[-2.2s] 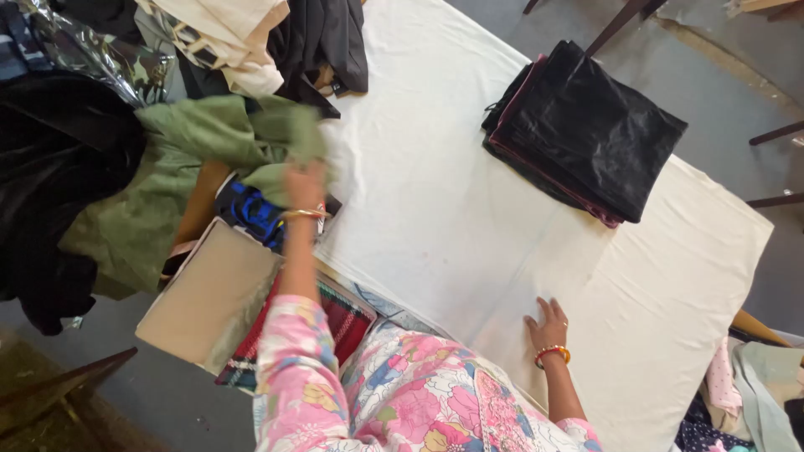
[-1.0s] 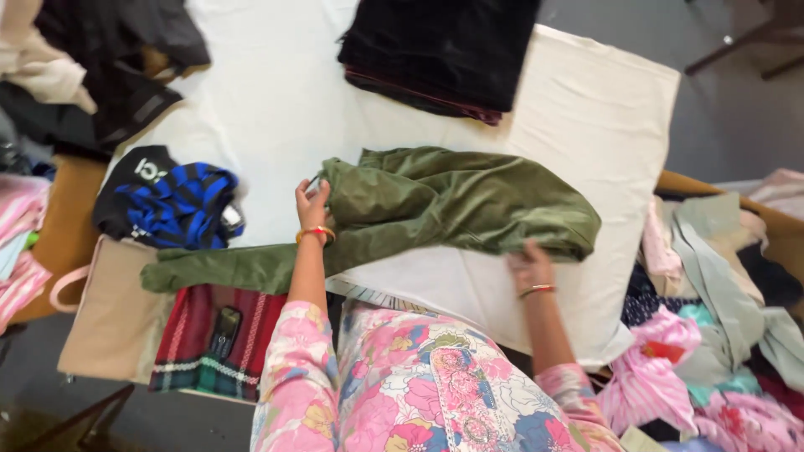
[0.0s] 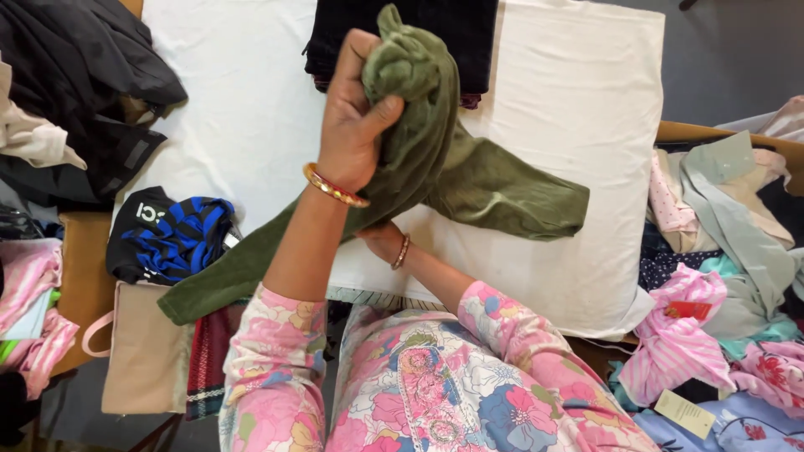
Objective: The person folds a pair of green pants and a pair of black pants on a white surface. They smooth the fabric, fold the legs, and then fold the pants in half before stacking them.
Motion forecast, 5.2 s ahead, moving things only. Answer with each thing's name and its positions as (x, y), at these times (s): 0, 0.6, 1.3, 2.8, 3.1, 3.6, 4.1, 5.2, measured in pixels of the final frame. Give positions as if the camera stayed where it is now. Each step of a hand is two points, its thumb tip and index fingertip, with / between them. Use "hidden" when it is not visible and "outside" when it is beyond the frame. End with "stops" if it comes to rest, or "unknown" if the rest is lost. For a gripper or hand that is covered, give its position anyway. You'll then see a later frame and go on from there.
olive green velvet pants: (415, 169) (333, 113) (328, 107) (410, 224) (420, 195) (414, 200) (403, 202) (420, 206)
left hand: (400, 103)/(381, 67) outside outside (280, 177)/(288, 165) (259, 160)/(261, 159) (252, 203)/(261, 194) (250, 184)/(215, 172) (199, 150)/(200, 130)
right hand: (354, 235)/(349, 209) (401, 243)/(398, 242) (386, 260)/(381, 257) (564, 229)/(561, 209) (599, 217)/(599, 204) (602, 211)/(608, 194) (581, 222)/(594, 213) (706, 225)/(714, 234)

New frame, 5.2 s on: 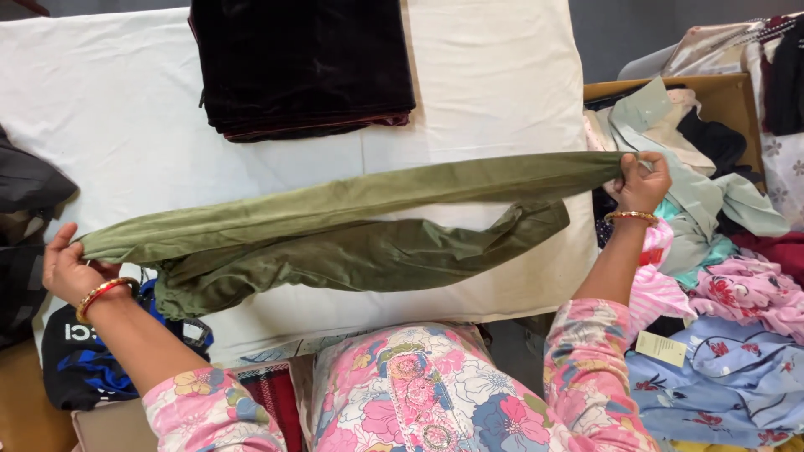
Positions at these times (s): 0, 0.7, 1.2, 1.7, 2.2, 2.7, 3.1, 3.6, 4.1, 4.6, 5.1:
olive green velvet pants: (345, 226) (342, 192) (353, 188) (355, 190) (334, 195) (321, 197) (325, 196) (343, 202) (341, 192) (349, 197) (355, 199)
left hand: (79, 247)/(69, 224) (216, 265)/(200, 245) (189, 252)/(158, 252) (169, 282)/(142, 281) (151, 270)/(141, 277) (178, 271)/(163, 271) (166, 274)/(154, 273) (131, 293)/(125, 291) (93, 284)/(109, 281) (181, 251)/(130, 238) (157, 266)/(146, 260)
right hand: (627, 151)/(637, 157) (547, 200)/(562, 184) (566, 174)/(569, 158) (565, 176)/(583, 157) (544, 212)/(551, 201) (542, 193)/(561, 170) (529, 175)/(542, 159) (597, 192)/(606, 196) (577, 165)/(577, 167) (549, 195)/(549, 175) (580, 182)/(577, 171)

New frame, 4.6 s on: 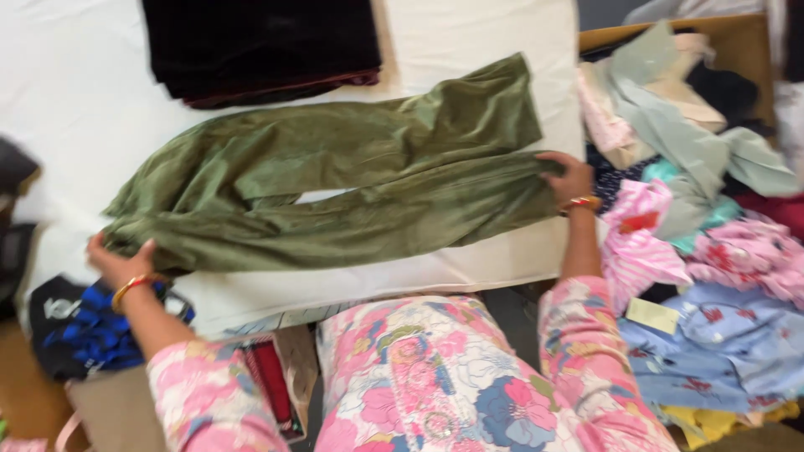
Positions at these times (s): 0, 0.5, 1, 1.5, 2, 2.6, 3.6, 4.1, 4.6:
olive green velvet pants: (327, 182) (331, 186) (336, 177) (336, 167) (283, 143) (283, 113) (334, 167) (331, 174) (334, 179)
left hand: (154, 242)/(96, 231) (127, 260)/(114, 255) (129, 249)/(124, 228) (120, 228)/(129, 210) outside outside (156, 263)/(122, 268) (182, 263)/(134, 281) (167, 257)/(130, 281)
right hand: (540, 176)/(541, 155) (574, 163)/(571, 152) (549, 86)/(544, 83) (536, 79)/(533, 80) (591, 97)/(592, 98) (620, 84)/(633, 84) (563, 150)/(570, 148) (549, 158)/(562, 147) (539, 174)/(570, 129)

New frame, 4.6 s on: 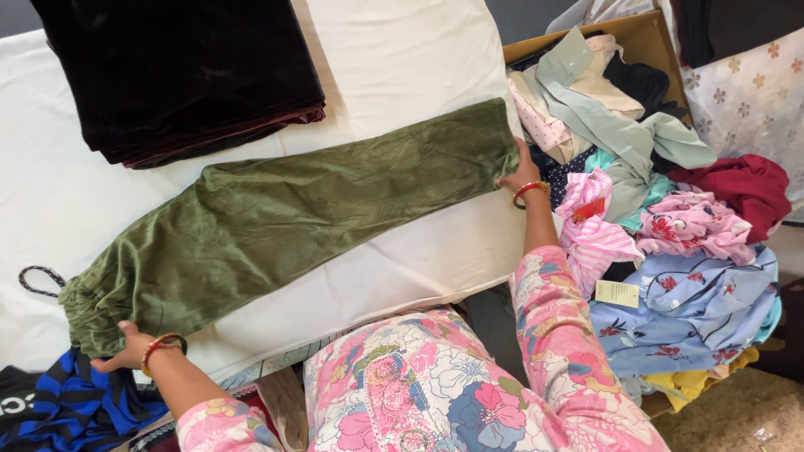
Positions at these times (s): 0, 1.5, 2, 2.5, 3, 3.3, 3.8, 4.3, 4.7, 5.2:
olive green velvet pants: (295, 216) (311, 227) (311, 222) (307, 224) (311, 225) (324, 221) (306, 231) (299, 227) (313, 210) (312, 211)
left hand: (127, 324)/(88, 357) (120, 347)/(81, 366) (100, 315)/(74, 323) (86, 341)/(45, 351) (155, 264)/(140, 264) (244, 208)/(228, 183) (300, 232)/(284, 204) (238, 253)/(200, 236) (86, 339)/(65, 360) (87, 331)/(81, 328)
right hand: (496, 182)/(517, 136) (541, 183)/(540, 165) (508, 181)/(542, 152) (522, 177)/(537, 161) (486, 162)/(495, 144) (432, 182)/(442, 147) (509, 176)/(528, 160) (499, 178)/(522, 169) (500, 160)/(511, 165) (528, 154)/(546, 146)

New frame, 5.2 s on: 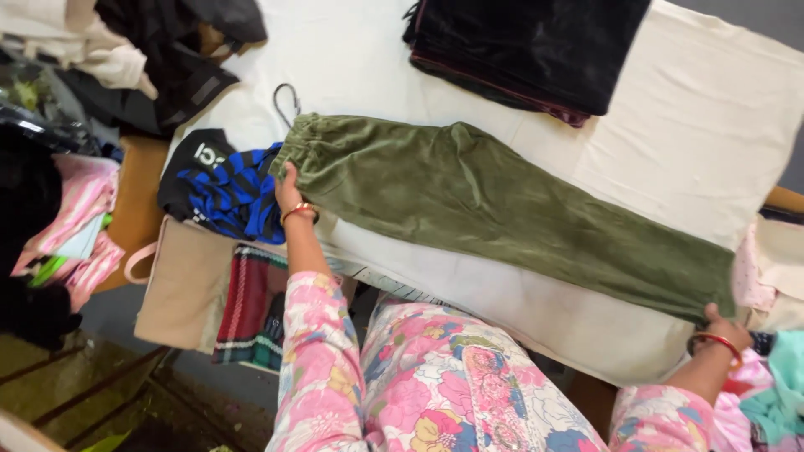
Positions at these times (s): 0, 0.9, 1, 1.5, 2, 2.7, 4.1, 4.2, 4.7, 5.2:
olive green velvet pants: (490, 201) (450, 205) (459, 200) (437, 200) (435, 192) (458, 188) (488, 194) (485, 191) (485, 192) (495, 194)
left hand: (291, 161)/(286, 155) (411, 180)/(409, 174) (482, 207)/(489, 208) (528, 247)/(529, 216) (547, 217)/(558, 196) (595, 227)/(596, 227) (602, 195)/(601, 193) (582, 202)/(578, 201) (577, 203)/(570, 200) (607, 188)/(601, 184)
right hand: (711, 303)/(735, 311) (654, 291)/(678, 294) (620, 278)/(638, 273) (552, 278)/(570, 263) (562, 277)/(593, 265) (559, 289)/(569, 270) (563, 291)/(575, 281) (562, 291)/(574, 282) (556, 292)/(568, 283) (564, 292)/(575, 284)

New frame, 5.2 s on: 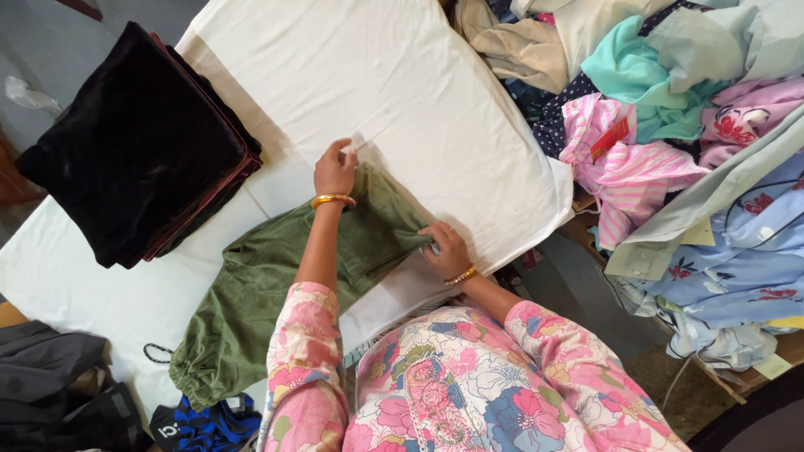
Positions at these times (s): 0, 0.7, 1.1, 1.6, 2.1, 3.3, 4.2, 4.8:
olive green velvet pants: (286, 274) (286, 273) (282, 278) (277, 293) (281, 301) (256, 319) (269, 314) (266, 316)
left hand: (353, 153)/(351, 152) (375, 175)/(370, 164) (334, 183)/(340, 160) (350, 237)/(323, 224) (343, 234)/(320, 234) (283, 256)/(279, 244) (328, 220)/(329, 218) (316, 214)/(312, 210)
right hand: (426, 243)/(421, 232) (436, 237)/(427, 233) (438, 238)/(425, 230) (409, 234)/(394, 213) (361, 260)/(346, 226) (386, 231)/(376, 239) (397, 223)/(386, 229) (366, 205)/(361, 202)

